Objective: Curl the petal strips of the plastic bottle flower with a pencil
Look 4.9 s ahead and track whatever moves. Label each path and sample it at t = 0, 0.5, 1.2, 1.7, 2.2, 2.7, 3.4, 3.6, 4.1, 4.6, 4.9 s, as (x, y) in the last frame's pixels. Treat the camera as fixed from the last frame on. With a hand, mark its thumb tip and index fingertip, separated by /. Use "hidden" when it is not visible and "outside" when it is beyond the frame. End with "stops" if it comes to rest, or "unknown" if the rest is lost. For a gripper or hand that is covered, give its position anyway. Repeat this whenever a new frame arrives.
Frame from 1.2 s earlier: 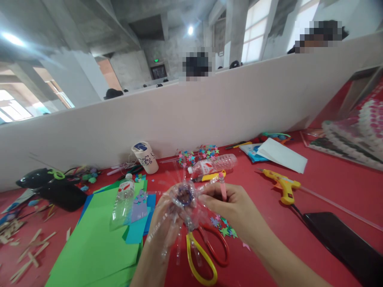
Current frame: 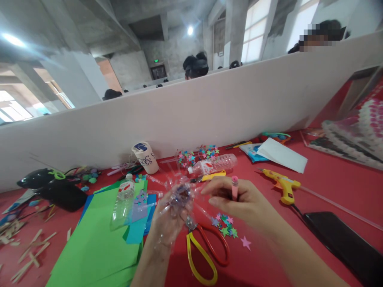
pink pencil: (235, 189) (227, 222) (241, 201) (218, 216) (209, 222) (211, 218) (223, 194) (224, 192) stops
right hand: (211, 200)/(202, 197) (215, 221)/(192, 206) (215, 197)/(203, 191) (204, 211)/(197, 208) (202, 207)/(192, 204) (201, 208)/(192, 206) (202, 207)/(201, 213) (202, 205)/(205, 213) (202, 203)/(207, 210) (201, 207)/(203, 212) (202, 205)/(208, 210)

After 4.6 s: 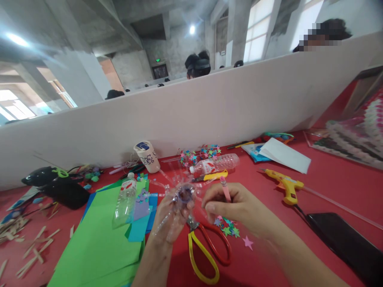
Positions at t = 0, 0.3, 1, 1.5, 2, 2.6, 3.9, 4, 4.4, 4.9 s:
pink pencil: (226, 191) (227, 190) (257, 185) (244, 189) (233, 194) (242, 191) (233, 195) (233, 195) (234, 186) (219, 190)
left hand: (182, 189)/(187, 186) (182, 189)/(185, 184) (183, 192)/(186, 187) (183, 191)/(185, 187) (186, 196)/(184, 190) (186, 196)/(185, 188) (185, 193)/(188, 188) (184, 193)/(187, 188) (180, 189)/(184, 185) (179, 188)/(184, 187)
right hand: (204, 205)/(207, 211) (205, 203)/(211, 209) (221, 193)/(219, 194) (221, 200)/(211, 195) (214, 208)/(203, 203) (216, 201)/(209, 194) (210, 208)/(211, 215) (212, 210)/(206, 207) (213, 196)/(210, 195) (203, 197)/(201, 198)

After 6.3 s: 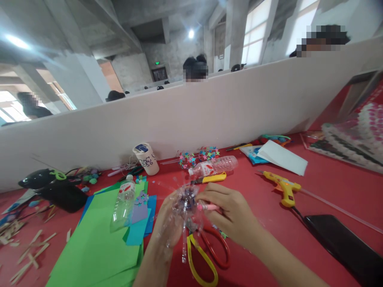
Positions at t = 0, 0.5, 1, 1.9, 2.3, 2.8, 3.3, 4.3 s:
pink pencil: (208, 207) (228, 197) (222, 210) (220, 218) (223, 215) (215, 217) (254, 197) (226, 206)
left hand: (185, 195)/(186, 189) (182, 191)/(185, 187) (186, 200)/(184, 192) (186, 200)/(186, 196) (188, 197)/(191, 197) (188, 201)/(187, 192) (184, 195)/(186, 188) (184, 196)/(186, 193)
right hand: (207, 205)/(197, 209) (213, 202)/(201, 196) (209, 208)/(201, 203) (204, 209)/(193, 203) (212, 214)/(201, 213) (209, 212)/(200, 216) (218, 199)/(211, 198) (206, 204)/(196, 199)

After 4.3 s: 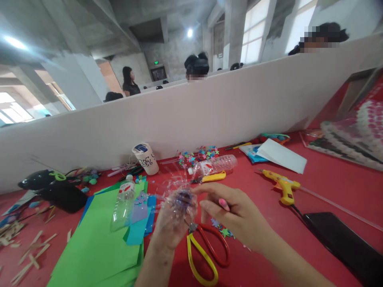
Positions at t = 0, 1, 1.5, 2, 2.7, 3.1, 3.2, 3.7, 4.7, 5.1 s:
pink pencil: (224, 205) (227, 197) (228, 196) (222, 193) (240, 186) (217, 210) (218, 209) (225, 200) (225, 191) (226, 191)
right hand: (205, 203)/(194, 198) (205, 206)/(205, 210) (204, 209)/(204, 213) (203, 210)/(205, 209) (216, 197)/(210, 199) (212, 214)/(199, 205) (214, 213)/(201, 205) (206, 211)/(205, 214) (206, 212)/(206, 209) (212, 207)/(208, 203)

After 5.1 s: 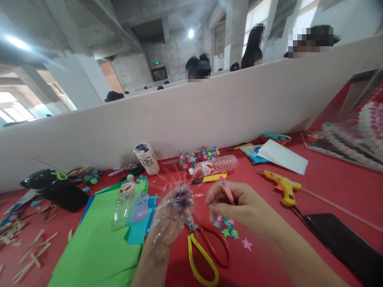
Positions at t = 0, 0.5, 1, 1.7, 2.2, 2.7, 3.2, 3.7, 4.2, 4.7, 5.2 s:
clear plastic bottle flower: (182, 199) (183, 199) (188, 203) (190, 204) (189, 202) (182, 197) (185, 198) (173, 199) (186, 227) (187, 231) (190, 229)
pink pencil: (228, 191) (213, 211) (217, 210) (223, 199) (222, 195) (229, 188) (216, 204) (229, 187) (220, 250) (222, 242) (221, 235)
left hand: (181, 191)/(185, 189) (184, 196)/(182, 189) (187, 194)/(189, 192) (188, 192)/(195, 195) (186, 192)/(192, 194) (181, 192)/(184, 186) (184, 193)/(183, 187) (173, 192)/(178, 190) (184, 218)/(188, 213) (185, 221)/(186, 211) (193, 227)/(193, 223)
right hand: (213, 207)/(209, 204) (206, 210)/(198, 204) (208, 204)/(203, 200) (205, 201)/(205, 208) (203, 201)/(204, 206) (212, 194)/(208, 191) (204, 204)/(198, 199) (215, 191)/(215, 195) (213, 249)/(202, 242) (204, 239)/(200, 236) (203, 242)/(199, 237)

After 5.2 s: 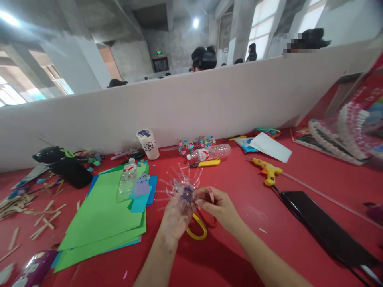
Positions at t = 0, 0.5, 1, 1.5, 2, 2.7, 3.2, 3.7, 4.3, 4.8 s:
clear plastic bottle flower: (187, 194) (188, 198) (189, 199) (184, 195) (183, 194) (186, 195) (191, 200) (192, 202) stops
pink pencil: (212, 197) (212, 197) (214, 199) (223, 194) (210, 198) (216, 194) (223, 196) stops
left hand: (189, 194)/(189, 190) (189, 195)/(191, 195) (188, 193)/(191, 195) (185, 194)/(185, 190) (182, 190)/(185, 189) (184, 192)/(186, 188) (191, 197)/(194, 196) stops
right hand: (197, 202)/(194, 199) (199, 204)/(199, 207) (199, 203)/(199, 207) (206, 196)/(204, 198) (197, 202)/(192, 202) (206, 193)/(199, 189) (206, 195)/(200, 193) (204, 199)/(204, 201) (205, 203)/(205, 205) (204, 205)/(206, 207)

